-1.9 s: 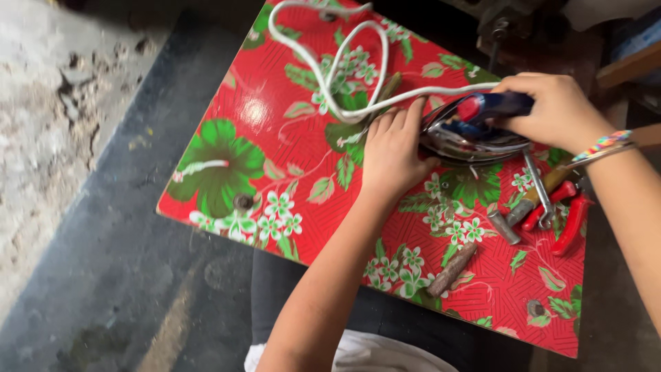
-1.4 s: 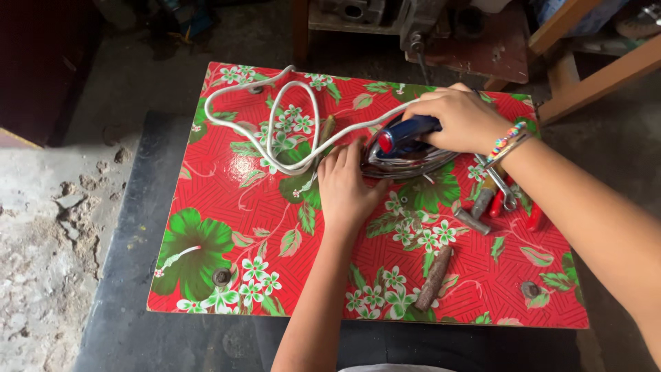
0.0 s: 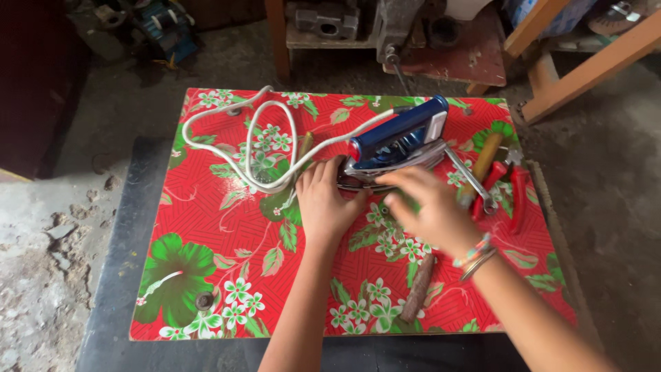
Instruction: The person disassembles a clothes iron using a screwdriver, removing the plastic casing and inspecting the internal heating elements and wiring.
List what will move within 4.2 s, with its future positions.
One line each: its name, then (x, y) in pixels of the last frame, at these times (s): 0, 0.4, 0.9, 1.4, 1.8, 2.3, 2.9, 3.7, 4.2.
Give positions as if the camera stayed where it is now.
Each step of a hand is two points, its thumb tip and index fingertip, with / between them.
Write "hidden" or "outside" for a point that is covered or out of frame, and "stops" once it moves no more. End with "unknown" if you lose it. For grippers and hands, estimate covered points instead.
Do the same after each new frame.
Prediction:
left hand: (365, 192)/(340, 157) (365, 192)/(340, 157) (366, 191)/(342, 156) (362, 187)/(342, 152) (312, 178)/(316, 166) (272, 200)/(245, 184) (263, 196)/(227, 190) (285, 175)/(273, 172) (286, 181)/(270, 167)
right hand: (389, 193)/(383, 174) (385, 227)/(379, 218) (385, 229)/(381, 222) (398, 221)/(393, 213) (494, 210)/(488, 192) (418, 242)/(410, 226) (321, 204)/(307, 194) (322, 201)/(327, 176) (418, 156)/(387, 103)

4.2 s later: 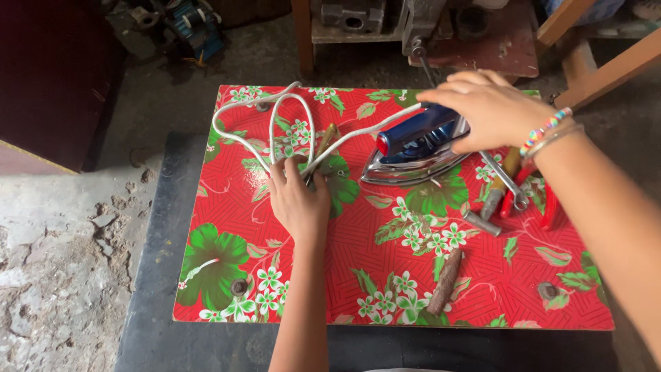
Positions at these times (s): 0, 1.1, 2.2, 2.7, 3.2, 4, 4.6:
blue and chrome clothes iron with white cord: (418, 145) (418, 145) (418, 145) (418, 145) (426, 138) stops
silver offset ring wrench: (503, 177) (488, 151) (514, 274) (505, 255) stops
left hand: (317, 174)/(301, 160) (402, 188)/(372, 152) (404, 188)/(376, 152) (402, 188)/(376, 154) (413, 184)/(366, 157) (410, 184)/(369, 155) (405, 184)/(375, 149)
right hand: (452, 149)/(421, 95) (480, 153)/(478, 130) (543, 274)/(510, 261) (515, 206)/(506, 187) (468, 101)/(459, 109) (473, 147)/(470, 79) (472, 167)/(456, 117)

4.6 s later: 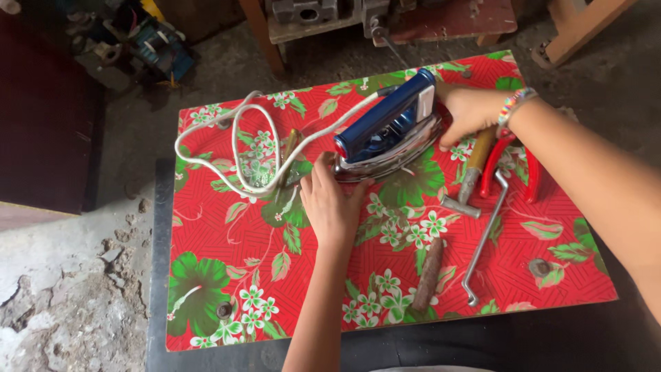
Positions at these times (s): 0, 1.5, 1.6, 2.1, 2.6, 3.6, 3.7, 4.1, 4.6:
blue and chrome clothes iron with white cord: (388, 129) (390, 140) (385, 142) (392, 121) (395, 110) (395, 114) (393, 116) (386, 134) (377, 144)
left hand: (369, 184)/(329, 155) (368, 189)/(335, 155) (367, 190)/(336, 156) (356, 186)/(326, 155) (342, 183)/(339, 178) (341, 187)/(339, 182) (340, 186)/(340, 182) (341, 186)/(339, 182) (341, 188)/(333, 181)
right hand: (443, 150)/(418, 99) (414, 138)/(401, 83) (408, 134)/(389, 102) (410, 102)/(401, 84) (409, 96)/(405, 76) (410, 97)/(405, 77) (408, 98)/(404, 79) (410, 107)/(388, 92) (402, 118)/(373, 112)

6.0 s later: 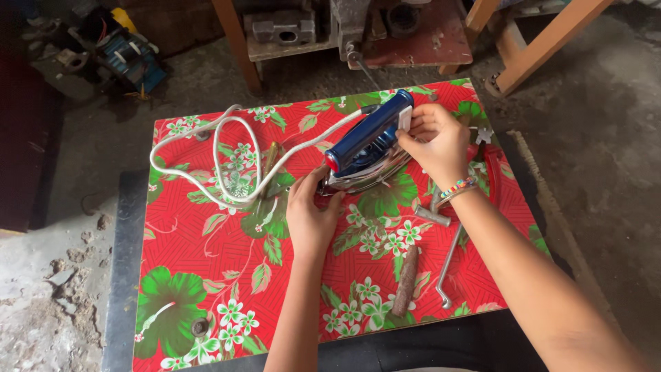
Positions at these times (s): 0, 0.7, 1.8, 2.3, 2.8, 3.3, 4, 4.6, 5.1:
blue and chrome clothes iron with white cord: (370, 145) (368, 146) (372, 142) (371, 142) (372, 141) (372, 142) (371, 144) (371, 143) (384, 133)
small white plastic iron cover: (405, 120) (405, 119) (410, 125) (410, 125) (411, 126) (412, 128) (419, 135) (420, 137) (424, 134)
left hand: (341, 196)/(326, 168) (340, 191)/(321, 165) (356, 167)/(335, 161) (355, 167)/(337, 163) (355, 166)/(336, 166) (355, 167)/(335, 163) (354, 166)/(333, 160) (355, 167)/(331, 156) (373, 156)/(352, 121)
right hand: (401, 131)/(412, 118) (401, 131)/(412, 102) (400, 132)/(417, 113) (400, 133)/(418, 114) (402, 133)/(420, 114) (405, 135)/(424, 120) (412, 139)/(429, 127) (408, 142)/(417, 130) (408, 137)/(415, 128)

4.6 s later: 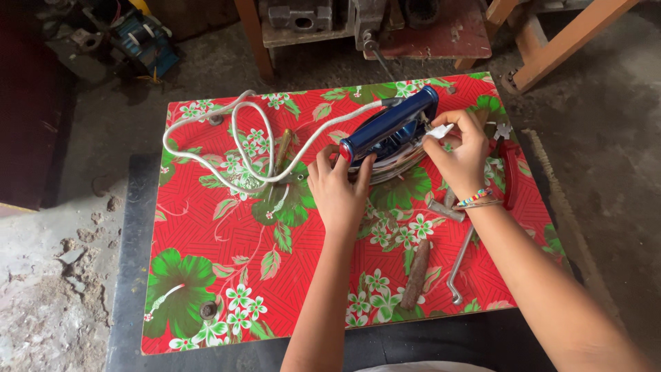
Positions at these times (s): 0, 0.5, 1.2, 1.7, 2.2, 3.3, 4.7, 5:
blue and chrome clothes iron with white cord: (389, 135) (405, 126) (406, 126) (406, 128) (405, 129) (405, 128) (408, 130) (410, 131)
left hand: (371, 159)/(347, 147) (391, 148)/(372, 112) (395, 136)/(374, 117) (394, 137)/(372, 112) (395, 138)/(375, 115) (395, 137)/(374, 119) (396, 138)/(371, 126) (396, 135)/(373, 119)
right hand: (427, 136)/(437, 124) (427, 131)/(434, 122) (433, 130)/(437, 125) (434, 131)/(437, 127) (425, 133)/(434, 125) (429, 137)/(435, 123) (444, 132)/(445, 127) (438, 138)/(444, 127)

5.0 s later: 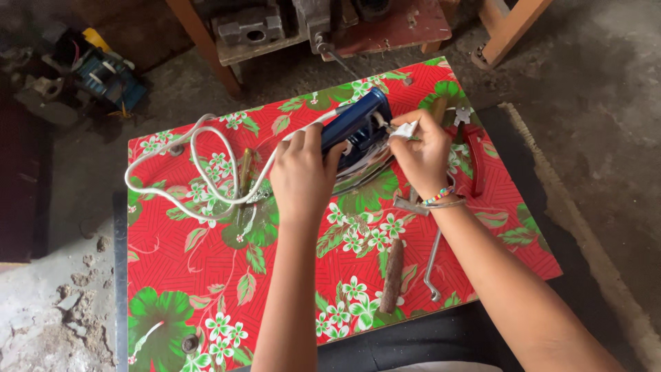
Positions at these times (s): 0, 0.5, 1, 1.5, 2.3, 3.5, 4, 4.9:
small white plastic iron cover: (405, 130) (399, 133) (398, 132) (397, 134) (386, 130) (378, 122) (380, 118) (384, 117)
right hand: (392, 136)/(396, 124) (386, 139)/(396, 121) (385, 140)/(395, 121) (381, 140)/(390, 124) (380, 140)/(386, 117) (386, 132)/(383, 95) (384, 130)/(392, 97) (384, 125)/(388, 116)

